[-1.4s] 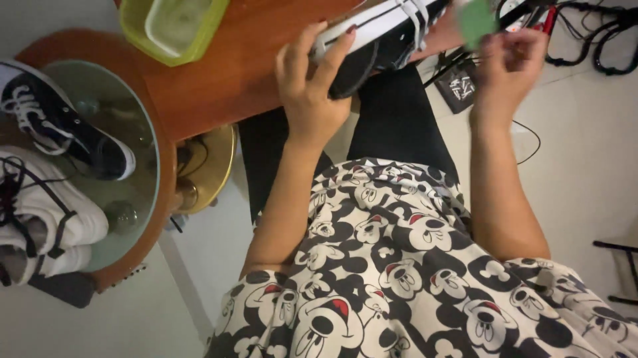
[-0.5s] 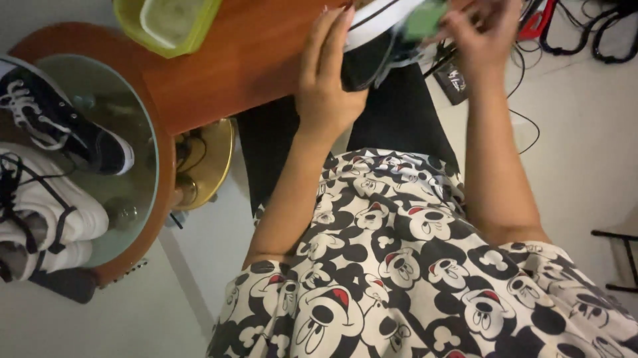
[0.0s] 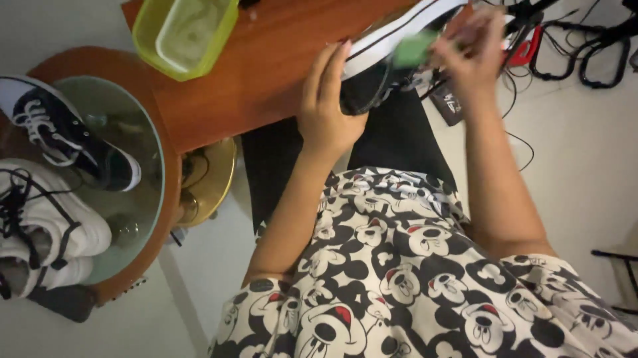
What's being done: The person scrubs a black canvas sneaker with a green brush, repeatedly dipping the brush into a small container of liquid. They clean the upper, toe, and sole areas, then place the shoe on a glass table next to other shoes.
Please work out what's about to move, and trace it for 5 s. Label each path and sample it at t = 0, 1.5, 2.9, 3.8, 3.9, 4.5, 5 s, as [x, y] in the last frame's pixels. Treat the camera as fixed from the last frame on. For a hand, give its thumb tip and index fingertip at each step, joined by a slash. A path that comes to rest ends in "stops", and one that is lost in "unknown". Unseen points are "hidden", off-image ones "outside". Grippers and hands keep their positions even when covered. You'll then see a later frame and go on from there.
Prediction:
black canvas sneaker: [394, 55] [361, 37] [373, 51] [357, 64] [361, 60] [392, 46] [385, 31]
green scrub brush: [416, 50] outside [453, 6] [475, 30] [471, 28] [477, 29] outside
left hand: [359, 83]/[347, 48] [312, 84]/[278, 56] [333, 54]/[334, 57] [330, 61]/[328, 66] [333, 62]/[329, 65] [380, 22]/[388, 36] [358, 45]/[363, 33]
right hand: [434, 39]/[470, 24] outside [457, 34]/[465, 15] [472, 58]/[482, 41] [469, 57]/[481, 40] [474, 58]/[481, 42] [464, 22]/[473, 4]

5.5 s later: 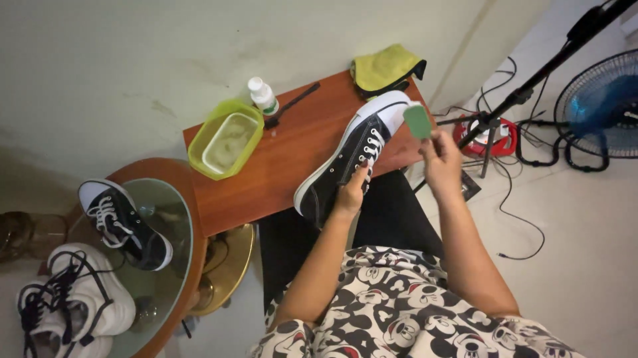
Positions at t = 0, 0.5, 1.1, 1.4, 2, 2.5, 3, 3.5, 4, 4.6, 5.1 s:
black canvas sneaker: [354, 154] [366, 159] [365, 155] [366, 157] [365, 153] [363, 152] [361, 153] [364, 156] [361, 153] [361, 153] [354, 158]
green scrub brush: [419, 123] [395, 132] [379, 132] [387, 137] [367, 157] [374, 158] [385, 150] [397, 136] [390, 120] [377, 121] [388, 133]
left hand: [361, 163]/[363, 175] [364, 168]/[364, 173] [359, 157]/[360, 151] [357, 160]/[364, 162] [342, 153]/[357, 148] [334, 149]/[353, 143] [332, 142]/[348, 147] [362, 150]/[355, 147] [362, 162]/[359, 154] [363, 166]/[360, 160] [377, 187]/[380, 185]
right hand: [425, 140]/[422, 137] [408, 136]/[407, 140] [398, 135]/[396, 139] [409, 141]/[403, 146] [378, 156]/[388, 162] [384, 156]/[394, 161] [402, 150]/[413, 153] [409, 136]/[419, 141] [403, 121]/[422, 135] [391, 122]/[405, 134] [406, 133]/[414, 136]

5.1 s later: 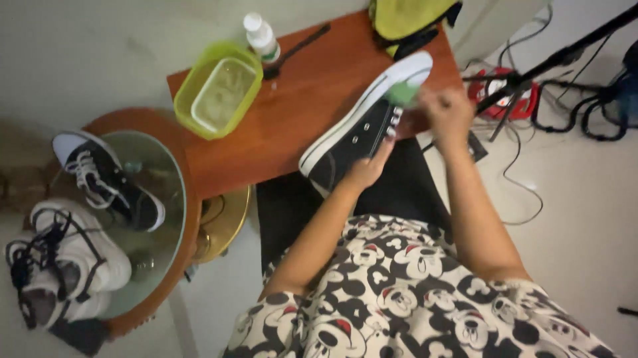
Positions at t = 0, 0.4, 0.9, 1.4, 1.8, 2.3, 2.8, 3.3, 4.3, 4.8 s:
black canvas sneaker: [364, 121] [367, 130] [371, 137] [361, 125] [375, 118] [363, 110] [362, 108] [363, 108] [369, 114] [369, 119]
green scrub brush: [404, 94] [382, 126] [441, 87] [429, 75] [428, 70] [407, 103] [407, 106] [373, 126] [356, 142] [359, 144]
left hand: [387, 157]/[389, 154] [400, 153]/[397, 149] [402, 152]/[395, 153] [381, 138]/[376, 151] [374, 120]/[374, 124] [364, 108]/[354, 120] [329, 175]/[334, 160] [342, 170]/[319, 156] [348, 180]/[320, 148] [349, 177]/[326, 141]
right hand: [425, 95]/[434, 100] [394, 121]/[411, 127] [458, 91]/[457, 98] [442, 84]/[447, 96] [437, 70]/[449, 86] [420, 95]/[436, 106] [421, 100]/[440, 110] [390, 120]/[406, 130] [379, 126]/[402, 138] [376, 137]/[404, 148]

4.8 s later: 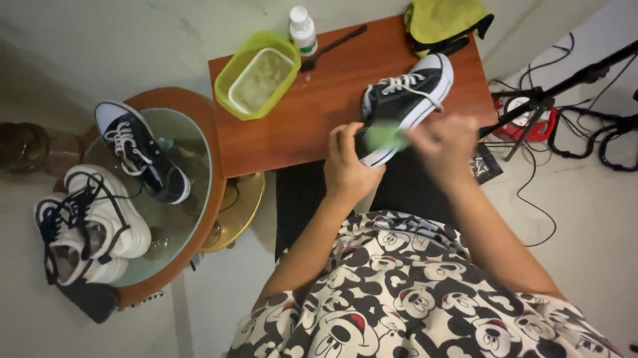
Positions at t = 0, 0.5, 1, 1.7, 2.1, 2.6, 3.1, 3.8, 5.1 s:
black canvas sneaker: [402, 107] [405, 115] [412, 119] [414, 118] [407, 121] [402, 115] [405, 122] [418, 120] [391, 133]
green scrub brush: [386, 136] [401, 152] [409, 155] [422, 142] [431, 134] [434, 127] [428, 128] [429, 151] [434, 116]
left hand: [375, 164]/[358, 126] [384, 157]/[362, 123] [405, 156]/[379, 116] [406, 157]/[387, 116] [397, 157]/[377, 110] [396, 153]/[361, 104] [393, 169]/[371, 120] [409, 160]/[390, 115] [366, 179]/[348, 136]
right hand: [403, 130]/[429, 143] [409, 139]/[442, 139] [414, 147]/[447, 146] [422, 122]/[451, 132] [435, 118]/[463, 131] [437, 108]/[462, 122] [432, 109]/[453, 123] [438, 128]/[473, 133] [482, 101]/[475, 118]

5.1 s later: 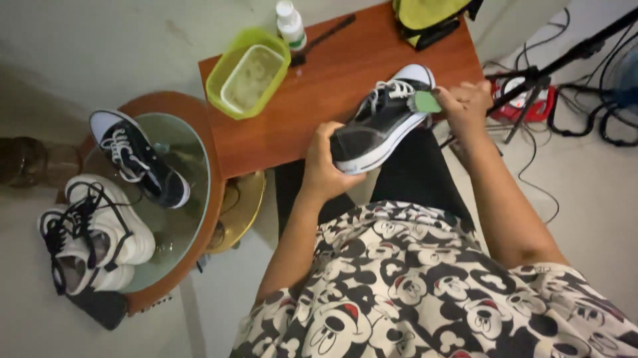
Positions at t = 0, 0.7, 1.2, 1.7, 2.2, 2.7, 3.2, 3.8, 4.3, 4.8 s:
black canvas sneaker: [382, 121] [379, 112] [390, 120] [400, 119] [402, 126] [401, 124] [383, 110] [390, 117] [374, 124] [363, 128]
green scrub brush: [427, 101] [411, 118] [425, 153] [457, 126] [456, 120] [453, 119] [486, 77] [439, 99] [440, 115] [442, 103]
left hand: [361, 169]/[339, 128] [365, 166]/[338, 128] [401, 154]/[384, 117] [434, 152]/[404, 110] [416, 151]/[404, 108] [417, 154]/[404, 109] [416, 128]/[353, 81] [414, 133]/[409, 126] [410, 142]/[415, 116] [404, 145]/[404, 140]
right hand: [474, 83]/[468, 101] [420, 100]/[429, 117] [439, 130]/[464, 135] [465, 130]/[496, 121] [458, 106]/[485, 111] [450, 104]/[474, 120] [503, 73]/[482, 106] [449, 106]/[442, 120] [450, 114]/[451, 123] [444, 100]/[456, 115]

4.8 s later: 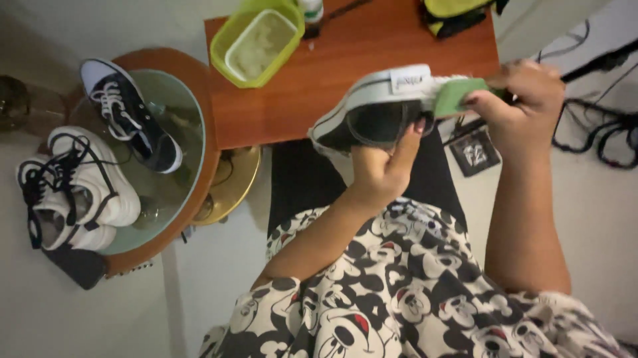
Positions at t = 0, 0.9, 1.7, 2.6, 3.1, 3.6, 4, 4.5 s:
black canvas sneaker: [377, 111] [247, 172] [185, 190] [196, 189] [241, 138] [356, 76] [364, 72] [359, 78]
green scrub brush: [460, 96] [364, 30] [245, 62] [270, 29] [357, 26] [471, 36] [408, 67] [393, 75]
left hand: [417, 134]/[417, 129] [292, 174]/[283, 159] [223, 199]/[175, 174] [226, 202]/[206, 181] [282, 157]/[243, 115] [373, 98]/[351, 64] [350, 84]/[357, 61] [337, 86]/[359, 64]
right hand: [463, 93]/[472, 112] [385, 36]/[385, 32] [264, 59]/[266, 65] [288, 39]/[298, 26] [378, 38]/[372, 44] [481, 43]/[470, 56] [423, 40]/[432, 74] [412, 40]/[428, 65]

